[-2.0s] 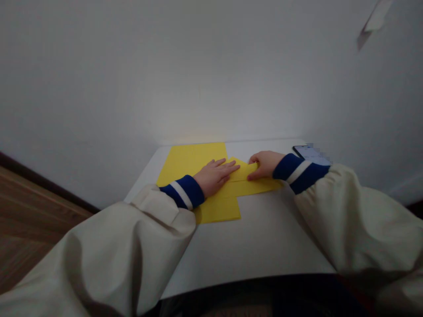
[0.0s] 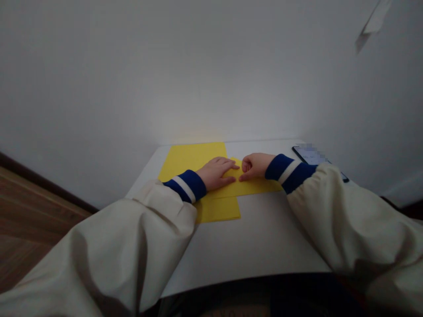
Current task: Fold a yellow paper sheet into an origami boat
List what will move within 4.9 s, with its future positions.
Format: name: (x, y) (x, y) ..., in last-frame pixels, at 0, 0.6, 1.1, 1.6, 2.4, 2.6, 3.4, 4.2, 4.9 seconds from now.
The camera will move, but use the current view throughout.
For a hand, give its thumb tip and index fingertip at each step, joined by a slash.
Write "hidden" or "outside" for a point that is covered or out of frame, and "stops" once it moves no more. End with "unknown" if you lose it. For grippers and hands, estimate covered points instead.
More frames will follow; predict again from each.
folded yellow paper sheet: (238, 180) (235, 179) (233, 179) (234, 177) (231, 148) (235, 147) (239, 167) (239, 168) (236, 172)
left hand: (235, 179)/(237, 168) (210, 184)/(217, 166) (217, 179)/(214, 169) (227, 176)/(217, 164) (215, 153)/(213, 149) (215, 153)/(213, 148) (220, 171)/(235, 171) (239, 192)/(234, 180) (228, 180)/(221, 180)
right hand: (239, 180)/(246, 174) (264, 179)/(268, 173) (256, 179)/(262, 172) (245, 177)/(247, 165) (247, 153)/(247, 144) (248, 150)/(249, 146) (250, 170)/(239, 162) (249, 176)/(250, 178) (256, 177)/(257, 177)

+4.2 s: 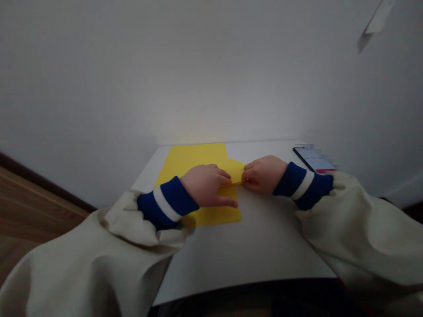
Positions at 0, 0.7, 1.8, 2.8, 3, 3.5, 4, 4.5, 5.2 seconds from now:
folded yellow paper sheet: (235, 173) (232, 177) (231, 177) (229, 177) (229, 178) (229, 178) (231, 175) (232, 178) (237, 177)
left hand: (235, 202)/(230, 186) (223, 186)/(216, 186) (224, 183)/(217, 184) (213, 187)/(208, 183) (211, 188)/(205, 185) (203, 189)/(204, 183) (231, 181)/(220, 174) (225, 182)/(222, 174) (227, 180)/(241, 181)
right hand: (246, 182)/(248, 184) (255, 182)/(256, 183) (236, 183)/(237, 177) (237, 182)/(241, 180) (237, 182)/(241, 179) (237, 181)/(240, 178) (235, 181)/(240, 179) (242, 184)/(245, 178) (250, 186)/(254, 180)

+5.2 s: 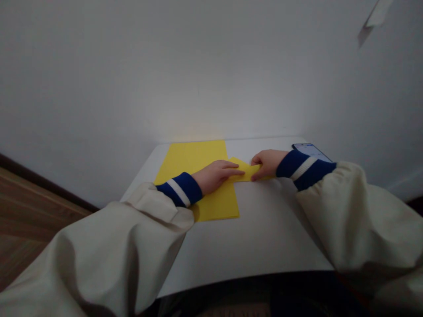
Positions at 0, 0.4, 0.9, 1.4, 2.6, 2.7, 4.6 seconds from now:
left hand: (229, 173)/(243, 175) (228, 175)/(240, 177) (227, 180)/(241, 183) (226, 181)/(239, 184) (219, 174)/(220, 186) (220, 175)/(218, 183) (220, 173)/(221, 170)
right hand: (252, 179)/(255, 173) (258, 181)/(262, 175) (264, 180)/(269, 178) (269, 182)/(271, 179) (258, 182)/(260, 173) (256, 181)/(258, 171) (251, 170)/(241, 172)

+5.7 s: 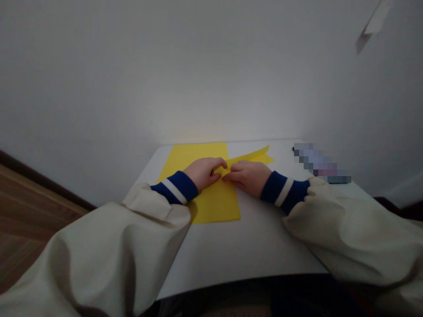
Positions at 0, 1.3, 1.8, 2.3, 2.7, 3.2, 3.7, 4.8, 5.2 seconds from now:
folded yellow paper sheet: (243, 162) (243, 162) (242, 162) (243, 165) (242, 175) (240, 178) (235, 179) stops
left hand: (220, 175)/(225, 169) (220, 174)/(222, 177) (221, 176)/(221, 179) (225, 181)/(227, 181) (227, 183)/(226, 184) (225, 192)/(229, 177) (222, 186)/(224, 177) (226, 179)/(226, 177) (228, 186)/(227, 184)

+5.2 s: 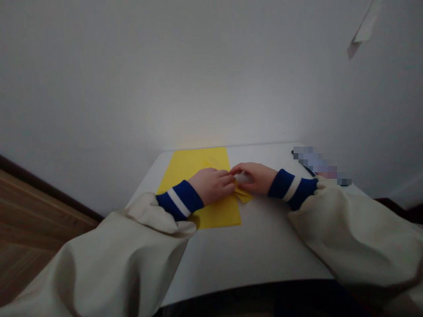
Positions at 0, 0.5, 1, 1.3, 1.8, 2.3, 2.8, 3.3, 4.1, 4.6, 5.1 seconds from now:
folded yellow paper sheet: (235, 185) (232, 181) (232, 184) (232, 185) (233, 185) (232, 188) (228, 189) (231, 182) (230, 178) (230, 177) (229, 172)
left hand: (230, 189)/(230, 188) (225, 184)/(224, 182) (231, 189)/(229, 188) (231, 190)/(231, 190) (231, 191)/(236, 191) (228, 195)/(233, 195) (225, 196)/(233, 196) (224, 185)/(232, 181) (222, 181)/(232, 173) (225, 177)/(236, 168) (224, 174)/(231, 170)
right hand: (238, 186)/(231, 175) (241, 183)/(236, 181) (239, 188)/(242, 189) (237, 187)/(242, 187) (237, 189)/(247, 186) (242, 191)/(250, 189) (240, 190)/(246, 189) (240, 184)/(235, 178) (237, 180)/(238, 179) (236, 179)/(239, 177) (240, 176)/(237, 177)

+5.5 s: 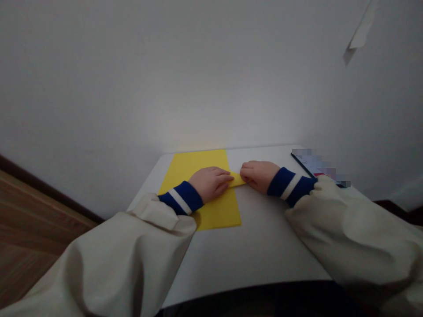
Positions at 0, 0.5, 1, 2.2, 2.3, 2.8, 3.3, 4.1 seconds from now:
folded yellow paper sheet: (233, 180) (235, 184) (240, 188) (241, 182) (240, 182) (241, 190) (235, 186) (232, 186)
left hand: (228, 185)/(233, 180) (224, 190)/(236, 184) (228, 194)/(236, 183) (230, 190)/(236, 173) (230, 191)/(236, 172) (233, 203)/(241, 181) (227, 199)/(236, 174) (228, 192)/(234, 178)
right hand: (249, 180)/(245, 182) (259, 166)/(257, 168) (246, 177)/(240, 168) (243, 178)/(239, 161) (243, 175)/(239, 160) (240, 178)/(232, 156) (240, 185)/(234, 163) (241, 194)/(237, 180)

